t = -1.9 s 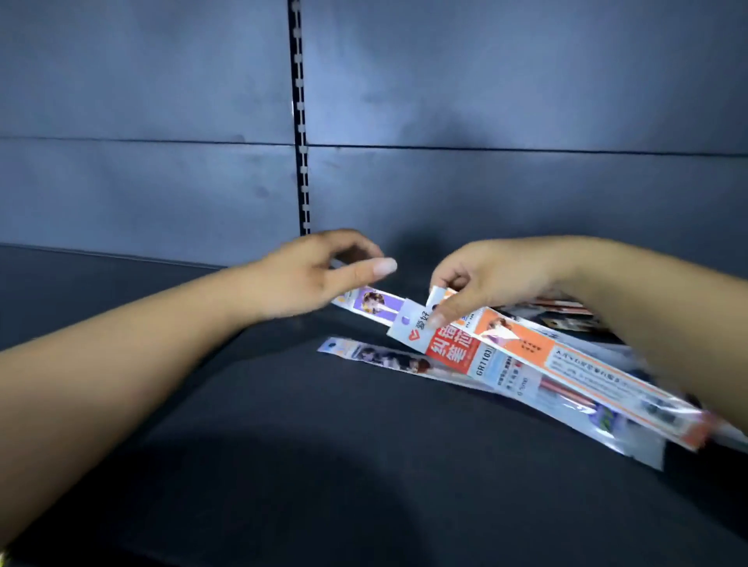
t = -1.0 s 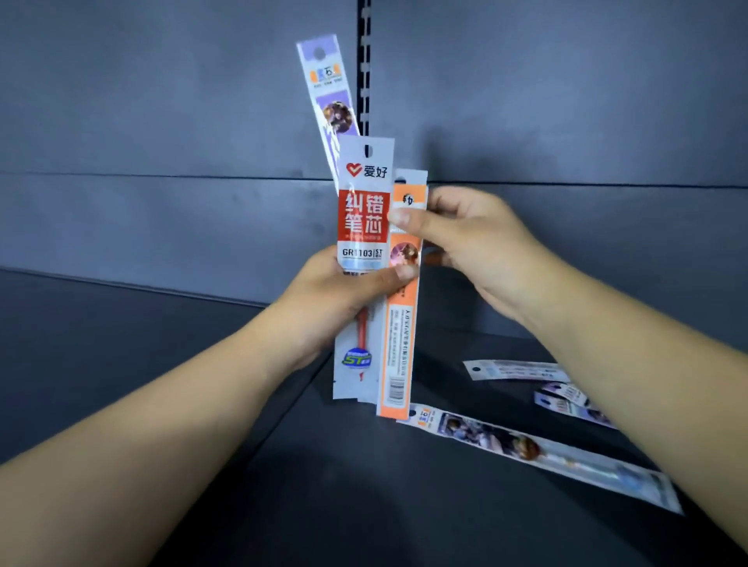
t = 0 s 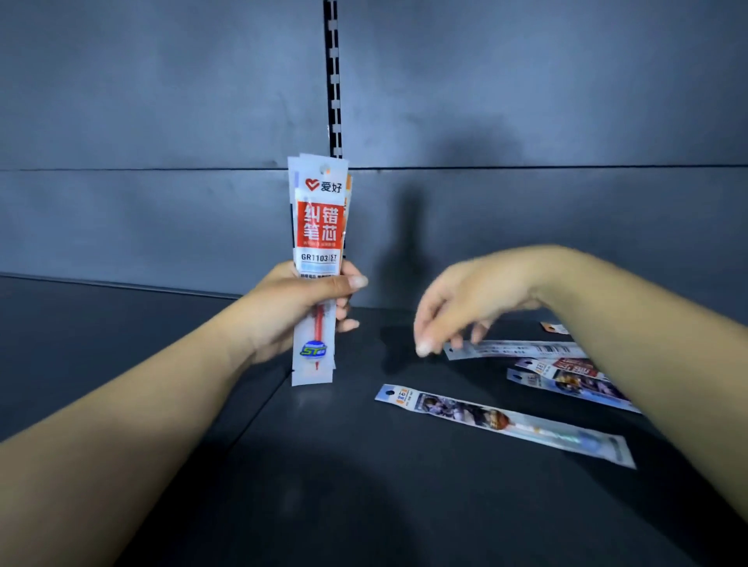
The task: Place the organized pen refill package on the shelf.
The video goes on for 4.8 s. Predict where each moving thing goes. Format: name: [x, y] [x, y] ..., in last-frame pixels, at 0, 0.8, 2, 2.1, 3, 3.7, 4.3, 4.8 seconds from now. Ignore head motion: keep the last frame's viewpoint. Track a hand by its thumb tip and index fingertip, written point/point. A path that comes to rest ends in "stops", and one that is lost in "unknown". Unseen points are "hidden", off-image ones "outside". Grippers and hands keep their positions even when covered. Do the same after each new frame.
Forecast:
bundle of pen refill packages: [318, 269] [345, 278] [381, 280] [409, 273] [535, 292] [504, 288] [592, 321] [589, 334]
blue cartoon refill package: [503, 422] [392, 264] [396, 276] [424, 266] hidden hidden hidden hidden
red and white refill package: [520, 350] [520, 350] [514, 269] [524, 245] [631, 303] [617, 296] [698, 329] [671, 338]
bunch of purple and red refill packages: [575, 382] [575, 382] [575, 382] [575, 382] [680, 415] outside outside outside
orange cartoon refill package: hidden hidden hidden hidden hidden outside [611, 381] [629, 389]
left hand: [377, 291]/[359, 280] [380, 275]/[405, 280] [447, 274]/[432, 268] [482, 262]/[461, 259] [580, 313]/[579, 291] [559, 291]/[547, 278] [684, 340]/[633, 314] [674, 366]/[634, 324]
right hand: [411, 354]/[418, 350] [381, 209]/[401, 226] [450, 235]/[480, 230] [460, 200]/[497, 196] [601, 416]/[633, 412] [683, 161]/[703, 151] [709, 134]/[724, 137] [696, 149]/[706, 154]

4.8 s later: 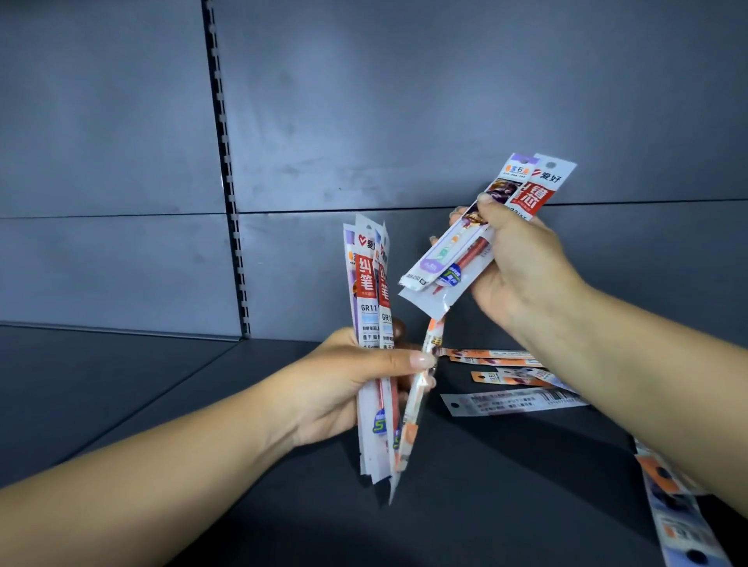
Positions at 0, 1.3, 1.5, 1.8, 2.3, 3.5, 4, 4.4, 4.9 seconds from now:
bundle of pen refill packages: [374, 348] [314, 315] [311, 317] [322, 321] [338, 318] [342, 315] [339, 320] [321, 318] [306, 308]
red and white refill package: [386, 345] [311, 315] [302, 312] hidden hidden hidden hidden hidden hidden
bunch of purple and red refill packages: [485, 234] [382, 336] [403, 314] [383, 325] [360, 333] [368, 332] [356, 339] [341, 331] [325, 327]
orange cartoon refill package: [417, 397] [344, 309] [330, 310] hidden hidden hidden hidden hidden hidden
orange cartoon refill package: hidden hidden hidden hidden [495, 357] [495, 357] [482, 353] [446, 266] [426, 448]
orange cartoon refill package: hidden hidden hidden hidden [521, 366] [521, 366] [524, 365] [444, 318] [412, 333]
left hand: [431, 373]/[419, 339] [375, 318]/[386, 298] [363, 299]/[374, 300] [373, 312]/[395, 306] [387, 338]/[386, 304] [385, 332]/[386, 335] [376, 346]/[378, 347] [370, 325]/[359, 323] [364, 305]/[341, 319]
right hand: [471, 193]/[475, 197] [358, 370]/[350, 349] [384, 331]/[378, 324] [359, 351]/[353, 339] [320, 390]/[321, 388] [479, 347]/[473, 343] [491, 363]/[502, 367] [433, 278]/[430, 289] [400, 325]/[407, 349]

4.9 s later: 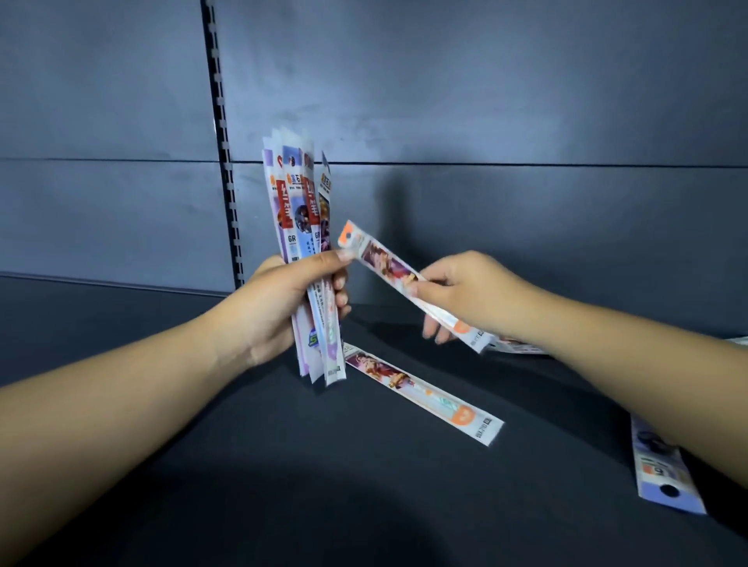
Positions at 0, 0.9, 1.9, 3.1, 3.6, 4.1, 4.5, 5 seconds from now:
bundle of pen refill packages: [306, 257] [333, 276] [325, 274] [294, 241] [255, 222] [282, 252] [318, 282] [358, 293]
bunch of purple and red refill packages: [328, 269] [351, 285] [345, 281] [314, 256] [280, 233] [301, 259] [331, 287] [313, 354]
orange cartoon refill package: [418, 392] [418, 392] [418, 392] [400, 402] [397, 262] hidden hidden hidden
orange cartoon refill package: [415, 286] [427, 384] [427, 384] hidden hidden hidden hidden hidden
bunch of red and blue refill packages: [588, 348] [597, 354] [510, 276] [437, 385] [442, 261] [431, 256] [387, 251] [362, 291]
left hand: [366, 257]/[342, 270] [382, 271]/[358, 287] [375, 267]/[353, 285] [345, 239]/[323, 255] [308, 213]/[290, 230] [331, 251]/[314, 262] [364, 294]/[405, 286] [378, 373]/[395, 329]
right hand: [401, 281]/[406, 306] [544, 355]/[548, 327] [454, 269]/[461, 252] [361, 390]/[399, 386] [387, 263]/[395, 253] [390, 248]/[402, 231] [370, 216]/[348, 227] [316, 274]/[340, 200]

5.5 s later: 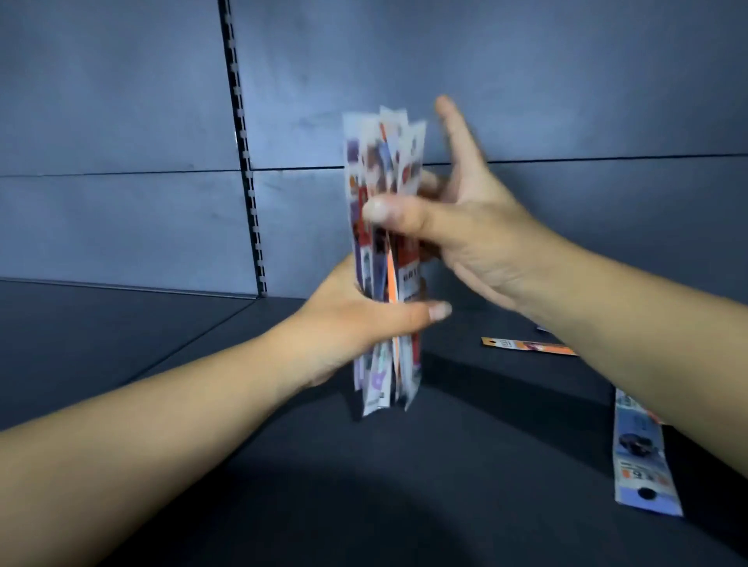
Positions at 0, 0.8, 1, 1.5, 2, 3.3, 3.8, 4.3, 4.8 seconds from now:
bundle of pen refill packages: [386, 260] [408, 234] [422, 281] [593, 324] outside outside outside outside outside
bunch of red and blue refill packages: [408, 263] [435, 232] [438, 275] outside hidden outside outside outside outside
left hand: [442, 311]/[439, 270] [440, 317]/[439, 287] [446, 346]/[461, 319] unknown
right hand: [360, 226]/[397, 111] [353, 225]/[367, 183] [355, 274]/[370, 251] [628, 282]/[601, 271] unknown

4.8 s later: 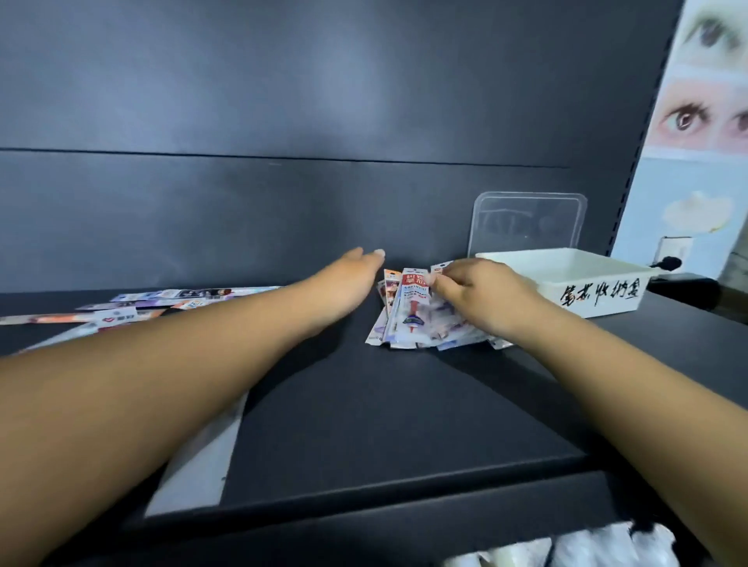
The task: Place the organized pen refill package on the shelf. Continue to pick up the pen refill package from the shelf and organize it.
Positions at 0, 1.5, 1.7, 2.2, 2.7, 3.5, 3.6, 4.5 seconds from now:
bundle of pen refill packages: [418, 306] [466, 294] stops
red and white refill package: [205, 456] [84, 358] [45, 325] outside outside outside outside outside
left hand: [382, 247]/[373, 249] outside outside outside outside outside outside outside
right hand: [421, 268]/[441, 303] outside outside outside/[19, 336] [23, 334]/[33, 343] outside [61, 310]/[85, 317] outside

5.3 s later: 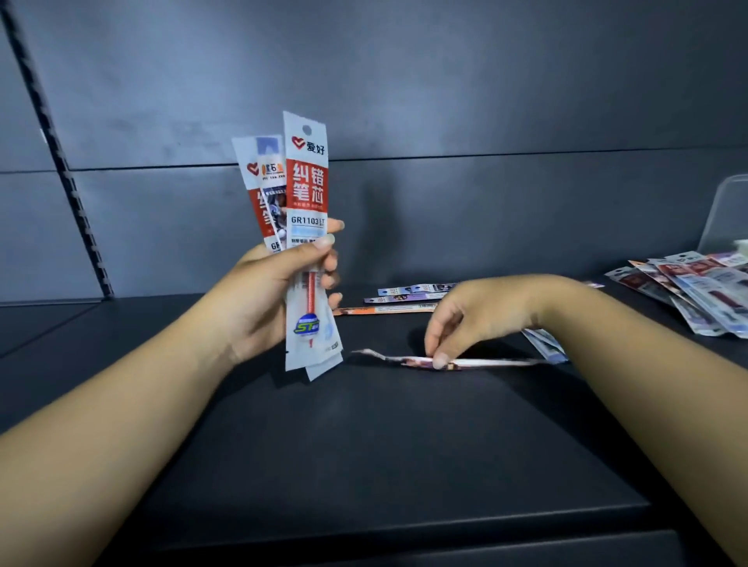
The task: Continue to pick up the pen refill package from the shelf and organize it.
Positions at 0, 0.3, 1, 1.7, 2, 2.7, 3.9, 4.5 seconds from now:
red and white refill package: [278, 251] [265, 264] [276, 253] [256, 267] [258, 263] [292, 262] [384, 260] [362, 267]
blue cartoon refill package: [280, 222] [247, 232] [254, 227] [248, 242] [250, 236] [281, 235] [380, 224] [353, 232]
red and white refill package: [306, 243] [279, 258] [285, 235] [263, 257] [265, 256] [295, 249] [398, 253] [375, 257]
orange cartoon refill package: [450, 362] [431, 319] [308, 264] [274, 263] [278, 262] [314, 259] [405, 264] [382, 271]
orange cartoon refill package: [392, 310] hidden hidden [373, 322] [378, 311] [353, 254] [412, 269] [388, 272]
orange cartoon refill package: [544, 307] [544, 307] [544, 307] [544, 307] [544, 307] [544, 307] [514, 300] [543, 327]
left hand: [343, 245]/[349, 226] [314, 229]/[315, 231] [322, 219]/[331, 215] [310, 257]/[307, 247] [310, 242]/[307, 245] [349, 234]/[343, 265] [438, 234]/[427, 267] [416, 237]/[406, 271]
right hand: [426, 370]/[422, 367] [420, 307]/[420, 319] [347, 307]/[346, 304] [386, 325]/[412, 339] [391, 311]/[416, 329] [347, 251]/[340, 272] [496, 308]/[517, 317] [508, 328]/[526, 318]

